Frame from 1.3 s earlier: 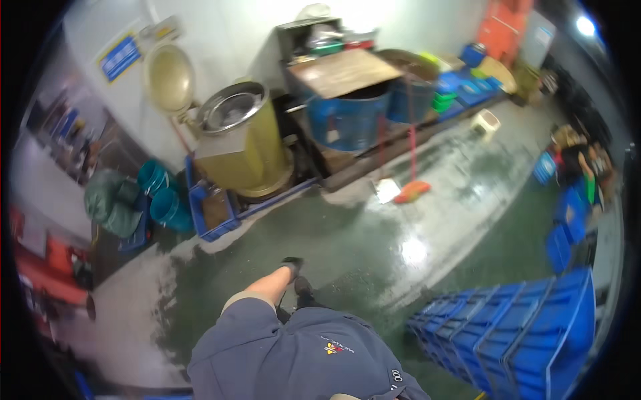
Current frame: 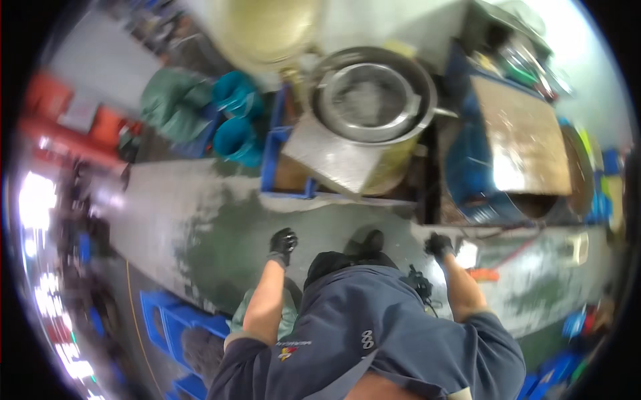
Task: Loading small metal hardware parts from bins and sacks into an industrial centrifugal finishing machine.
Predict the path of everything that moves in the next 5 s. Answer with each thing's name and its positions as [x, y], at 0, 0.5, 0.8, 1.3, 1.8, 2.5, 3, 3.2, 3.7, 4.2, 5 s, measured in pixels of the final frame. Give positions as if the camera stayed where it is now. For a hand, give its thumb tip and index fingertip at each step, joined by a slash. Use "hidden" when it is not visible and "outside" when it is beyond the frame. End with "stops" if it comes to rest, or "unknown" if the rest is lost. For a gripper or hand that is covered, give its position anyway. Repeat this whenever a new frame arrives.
metal scraper with wooden handle: hidden hidden hidden [395, 166] [301, 131] [313, 147] [353, 155] [342, 159] [344, 170] [361, 156] [334, 187]
left hand: [285, 232]/[288, 230] [282, 221]/[285, 218] [281, 234]/[283, 231] [282, 213]/[287, 213] [247, 193]/[248, 195] [237, 182]/[237, 185] [256, 179]/[260, 182] [249, 179]/[253, 181] [244, 164]/[250, 169] [244, 169]/[250, 173] [241, 172]/[246, 177]
right hand: [426, 245]/[429, 242] [468, 182]/[476, 183] [469, 184]/[473, 185] [426, 173]/[417, 174] [311, 136]/[310, 137] [323, 149]/[322, 149] [363, 167]/[365, 162] [346, 193]/[352, 176] [335, 202]/[346, 186] [366, 178]/[360, 178] [334, 210]/[340, 203]

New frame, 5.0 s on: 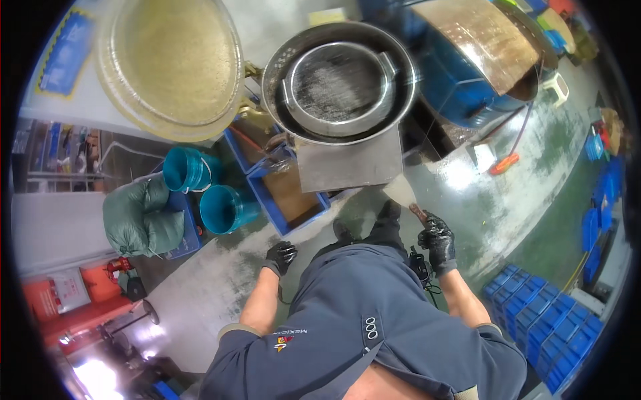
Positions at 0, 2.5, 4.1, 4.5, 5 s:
metal scraper with wooden handle: [410, 201] [348, 63] [344, 63] [361, 100] [360, 64]
left hand: [282, 241]/[289, 241] [324, 243]/[326, 236] [340, 242]/[344, 236] [340, 240]/[344, 235] [345, 246]/[348, 241]
right hand: [428, 221]/[425, 211] [353, 66]/[352, 62] [361, 59]/[352, 60] [375, 84]/[369, 85] [361, 63]/[358, 61]

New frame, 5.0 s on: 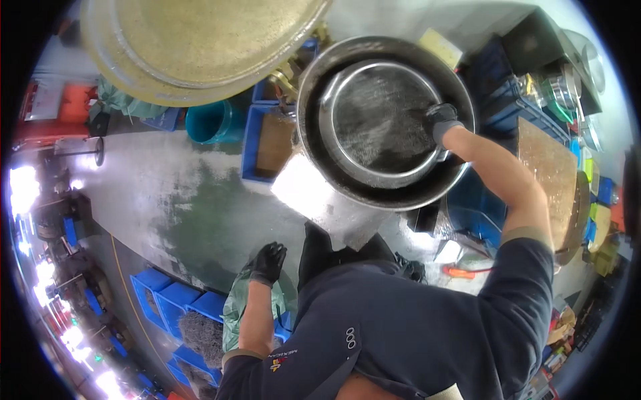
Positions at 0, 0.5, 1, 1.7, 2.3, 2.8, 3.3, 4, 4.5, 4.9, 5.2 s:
metal scraper with wooden handle: [419, 118] [386, 113] [449, 191] [338, 340] [379, 362] [405, 333] [406, 326] [403, 332] [396, 325] stops
left hand: [268, 247]/[275, 243] [263, 246]/[272, 242] [272, 221]/[277, 221] [345, 263]/[342, 261] [416, 324]/[415, 322] [412, 317]/[413, 313] [407, 323]/[409, 325] [405, 318]/[407, 320] [406, 320]/[407, 323] [404, 321]/[404, 323] [400, 320]/[402, 322]
right hand: [420, 120]/[420, 114] [400, 115]/[398, 109] [444, 226]/[450, 212] [336, 342]/[332, 338] [380, 363]/[379, 361] [405, 334]/[405, 333] [403, 327]/[404, 327] [399, 332]/[403, 334] [391, 332]/[390, 330] [390, 328]/[389, 327] [392, 326]/[395, 327]

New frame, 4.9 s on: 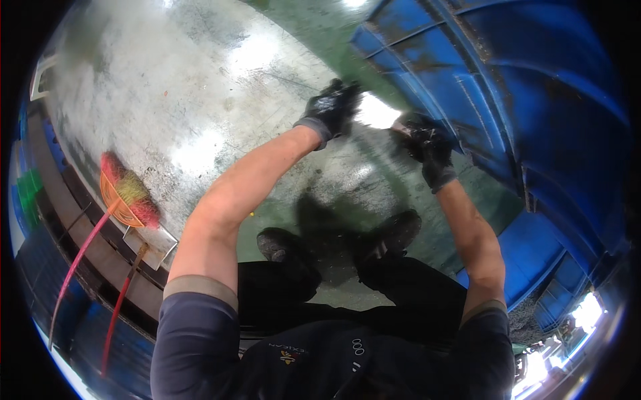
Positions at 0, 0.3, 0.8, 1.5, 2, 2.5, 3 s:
metal scraper with wooden handle: [384, 116] [384, 117] [380, 196] hidden outside outside hidden
small clump of thin metal pins: [356, 104] [364, 108] [351, 166] outside outside hidden hidden
left hand: [354, 106]/[359, 84] [363, 116]/[365, 88] [337, 232]/[322, 179] outside outside outside outside
right hand: [420, 129]/[416, 121] [406, 137]/[400, 119] [431, 217]/[414, 195] unknown

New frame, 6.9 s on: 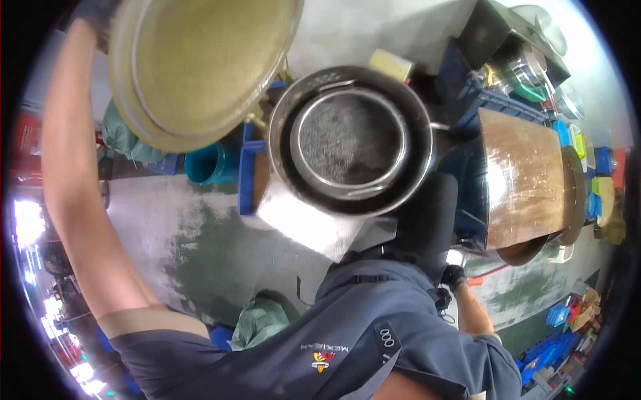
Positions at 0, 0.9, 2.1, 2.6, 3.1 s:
round olive-yellow machine lid: [202, 62] [362, 144] [389, 112] [381, 120] [381, 128]
left hand: outside [443, 187]/[446, 173] [477, 143]/[472, 139] [477, 149]/[468, 145] [473, 162]/[465, 152]
right hand: [451, 277]/[453, 275] [491, 302]/[476, 306] [422, 45]/[417, 46] [412, 50]/[408, 50] [468, 107]/[461, 100]

